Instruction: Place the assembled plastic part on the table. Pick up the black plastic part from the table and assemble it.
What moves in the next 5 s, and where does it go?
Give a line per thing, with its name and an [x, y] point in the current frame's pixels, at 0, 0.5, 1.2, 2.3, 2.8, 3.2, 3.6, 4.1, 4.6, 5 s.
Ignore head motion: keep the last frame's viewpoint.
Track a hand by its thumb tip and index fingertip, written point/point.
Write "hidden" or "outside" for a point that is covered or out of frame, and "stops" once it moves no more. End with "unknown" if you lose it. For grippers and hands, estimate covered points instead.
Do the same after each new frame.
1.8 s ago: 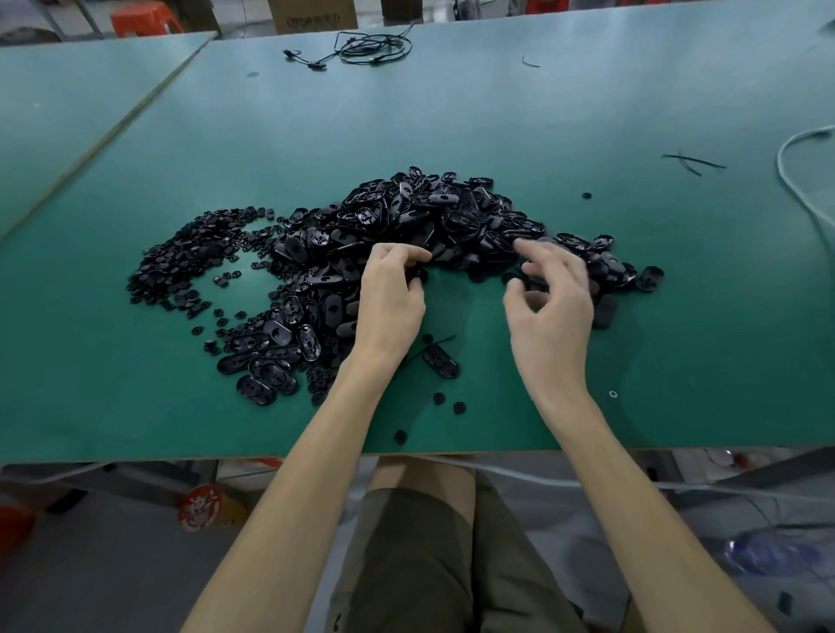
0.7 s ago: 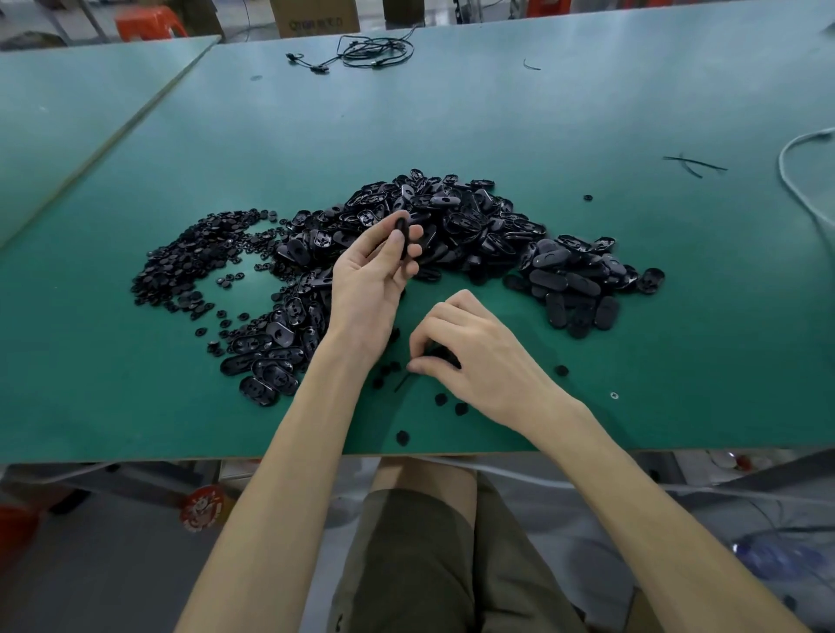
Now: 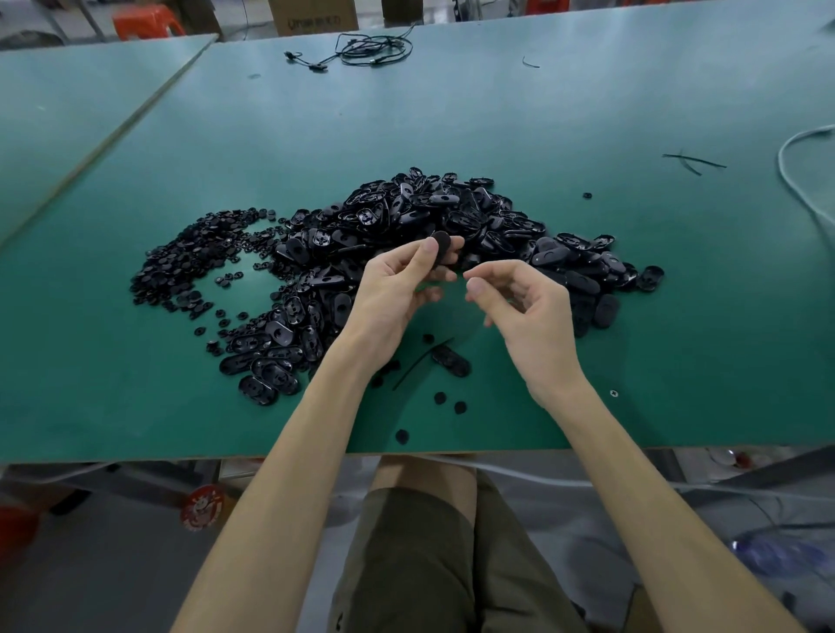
black oval plastic part: [440, 244] [450, 258] [473, 271] [482, 277] [475, 272] [475, 277] [469, 280] [473, 280] [477, 281] [543, 261]
left hand: [430, 247]/[452, 248] [445, 272]/[458, 249] [459, 285]/[474, 260] [475, 293]/[481, 266] [463, 275]/[468, 254] [467, 285]/[476, 268] [458, 289]/[472, 273] [468, 283]/[473, 265] [463, 270]/[468, 250] [413, 267]/[429, 241]
right hand: [471, 283]/[470, 278] [474, 281]/[466, 273] [490, 281]/[488, 271] [495, 280]/[495, 278] [482, 282]/[467, 256] [490, 281]/[482, 264] [484, 287]/[477, 274] [487, 284]/[471, 272] [503, 280]/[480, 270] [539, 281]/[556, 242]

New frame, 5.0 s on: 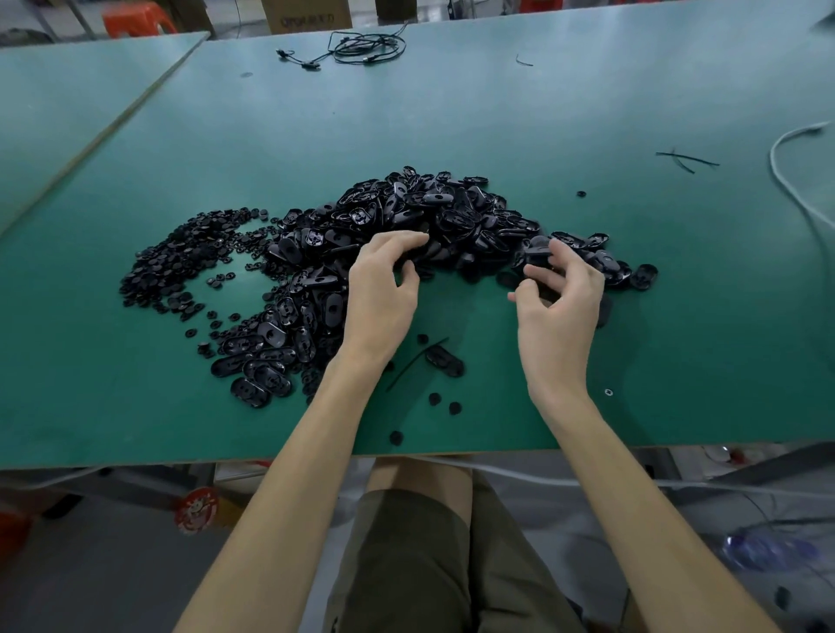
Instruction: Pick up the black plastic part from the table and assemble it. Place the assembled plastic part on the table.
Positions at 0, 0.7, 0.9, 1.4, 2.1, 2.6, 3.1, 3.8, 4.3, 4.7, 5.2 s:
black oval plastic part: hidden hidden [390, 236] [436, 241] [461, 263] [467, 272] [477, 275] stops
left hand: [407, 267]/[423, 240] [397, 238]/[404, 252] [375, 228]/[392, 238] [428, 255]/[436, 237] [452, 279]/[457, 250] [456, 286]/[465, 262] [469, 292]/[473, 267] [470, 295]/[475, 270] [465, 289]/[472, 272] stops
right hand: [534, 281]/[550, 240] [421, 330]/[424, 311] [413, 344]/[419, 333] [435, 324]/[435, 320] [472, 284]/[477, 273] [491, 285]/[492, 266] [483, 281]/[499, 266] [481, 284]/[497, 261] [473, 286]/[489, 270] [476, 284]/[483, 271] [481, 283]/[480, 270]

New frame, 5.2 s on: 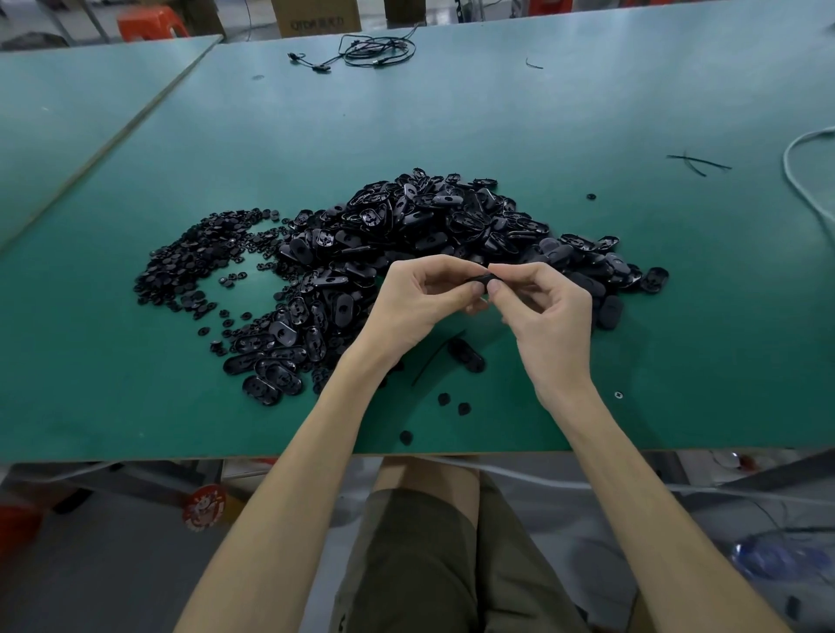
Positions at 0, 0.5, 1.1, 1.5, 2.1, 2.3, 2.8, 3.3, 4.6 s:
black oval plastic part: hidden hidden hidden hidden [411, 227] [377, 216] [399, 232] [421, 248] [456, 256]
left hand: [472, 291]/[477, 275] [465, 294]/[472, 282] [471, 284]/[473, 271] [449, 286]/[458, 267] [419, 246]/[423, 227] [389, 232]/[390, 208] [414, 240]/[434, 239] [417, 244]/[438, 245] [450, 268]/[459, 247]
right hand: [491, 284]/[490, 271] [485, 291]/[481, 278] [496, 285]/[482, 274] [539, 275]/[563, 237] [472, 291]/[460, 275] [401, 360]/[402, 346] [416, 350]/[423, 353] [444, 319]/[438, 320] [500, 281]/[496, 272]

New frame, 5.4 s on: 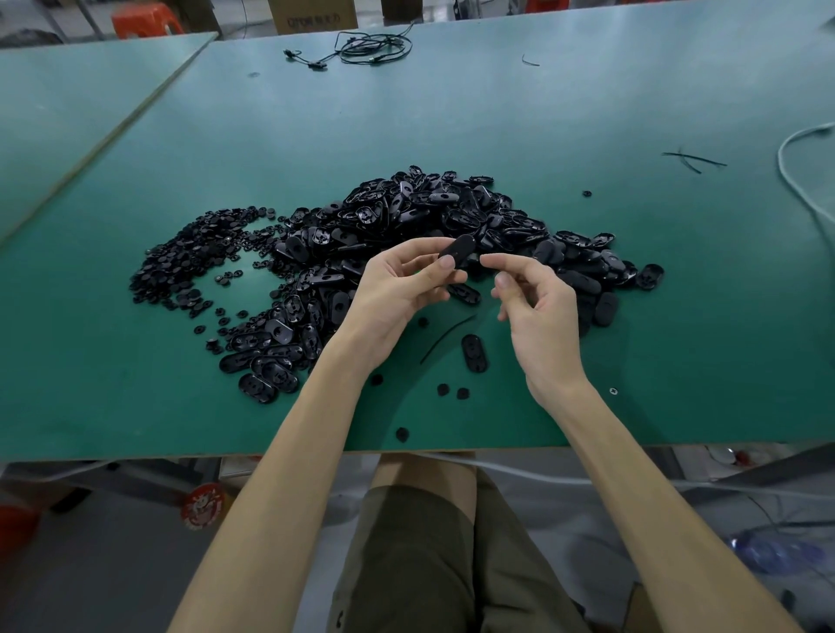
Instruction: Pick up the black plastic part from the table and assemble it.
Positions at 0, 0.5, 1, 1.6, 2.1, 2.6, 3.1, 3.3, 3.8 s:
black oval plastic part: [458, 251] [465, 255] [445, 246] [459, 256] [477, 270] [481, 279] [464, 273] [463, 272] [475, 277]
left hand: [450, 265]/[456, 248] [456, 269]/[460, 253] [450, 262]/[453, 238] [448, 256]/[446, 259] [472, 282]/[472, 280] [471, 289]/[475, 286] [456, 279]/[465, 278] [452, 272]/[456, 278] [464, 280]/[464, 288]
right hand: [502, 276]/[483, 260] [493, 271]/[487, 270] [483, 285]/[480, 274] [479, 278]/[481, 268] [486, 279]/[493, 274] [489, 279]/[494, 278] [486, 286]/[471, 264] [481, 290]/[464, 261] [484, 283]/[484, 272]

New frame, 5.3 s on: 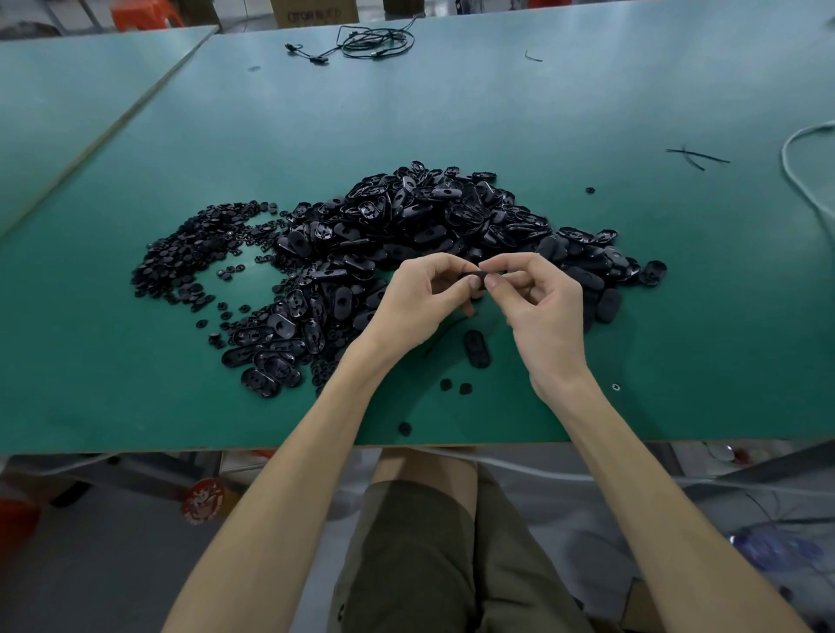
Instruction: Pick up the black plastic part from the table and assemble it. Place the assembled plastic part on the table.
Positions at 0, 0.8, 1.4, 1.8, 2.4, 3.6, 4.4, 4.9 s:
black oval plastic part: hidden [465, 289] [437, 239] [376, 222] [450, 246] [475, 267] [475, 271] [469, 263]
left hand: [471, 281]/[475, 278] [465, 292]/[473, 283] [425, 236]/[442, 237] [371, 214]/[389, 206] [443, 245]/[455, 237] [464, 275]/[473, 255] [468, 287]/[472, 267] [472, 276]/[462, 271]
right hand: [490, 279]/[485, 269] [542, 273]/[567, 232] [508, 268]/[493, 247] [426, 332]/[420, 322] [471, 290]/[461, 282] [503, 271]/[500, 263] [494, 276]/[497, 263] [486, 278]/[489, 271]

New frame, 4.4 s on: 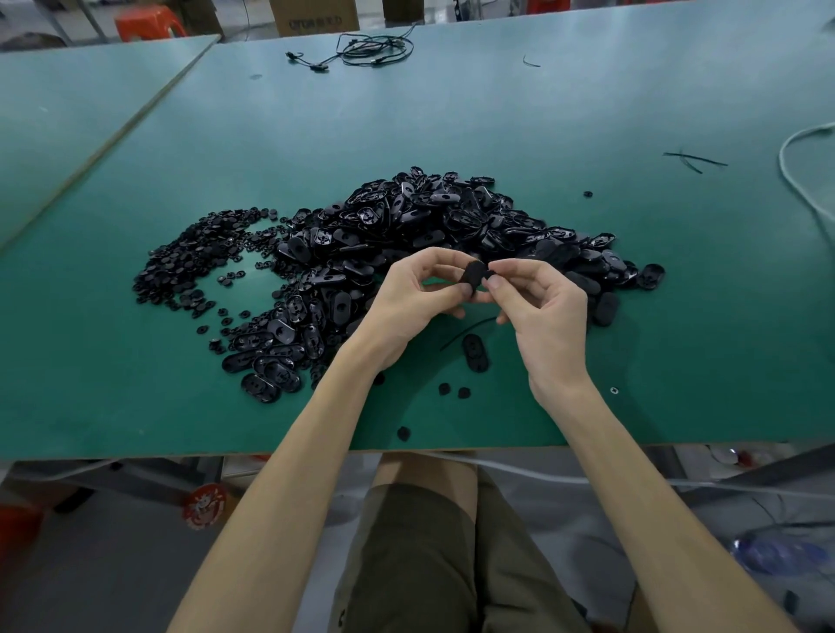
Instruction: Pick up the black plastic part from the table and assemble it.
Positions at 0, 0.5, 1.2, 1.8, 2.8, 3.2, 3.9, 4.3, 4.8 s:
black oval plastic part: [472, 275] [466, 268] [479, 271] [480, 278] [491, 280] [485, 280] [483, 280] stops
left hand: [466, 291]/[470, 272] [470, 281]/[460, 276] [466, 265]/[468, 277] [471, 276]/[471, 282] [471, 280]/[476, 285] [462, 274]/[479, 280] [474, 289]/[477, 294] stops

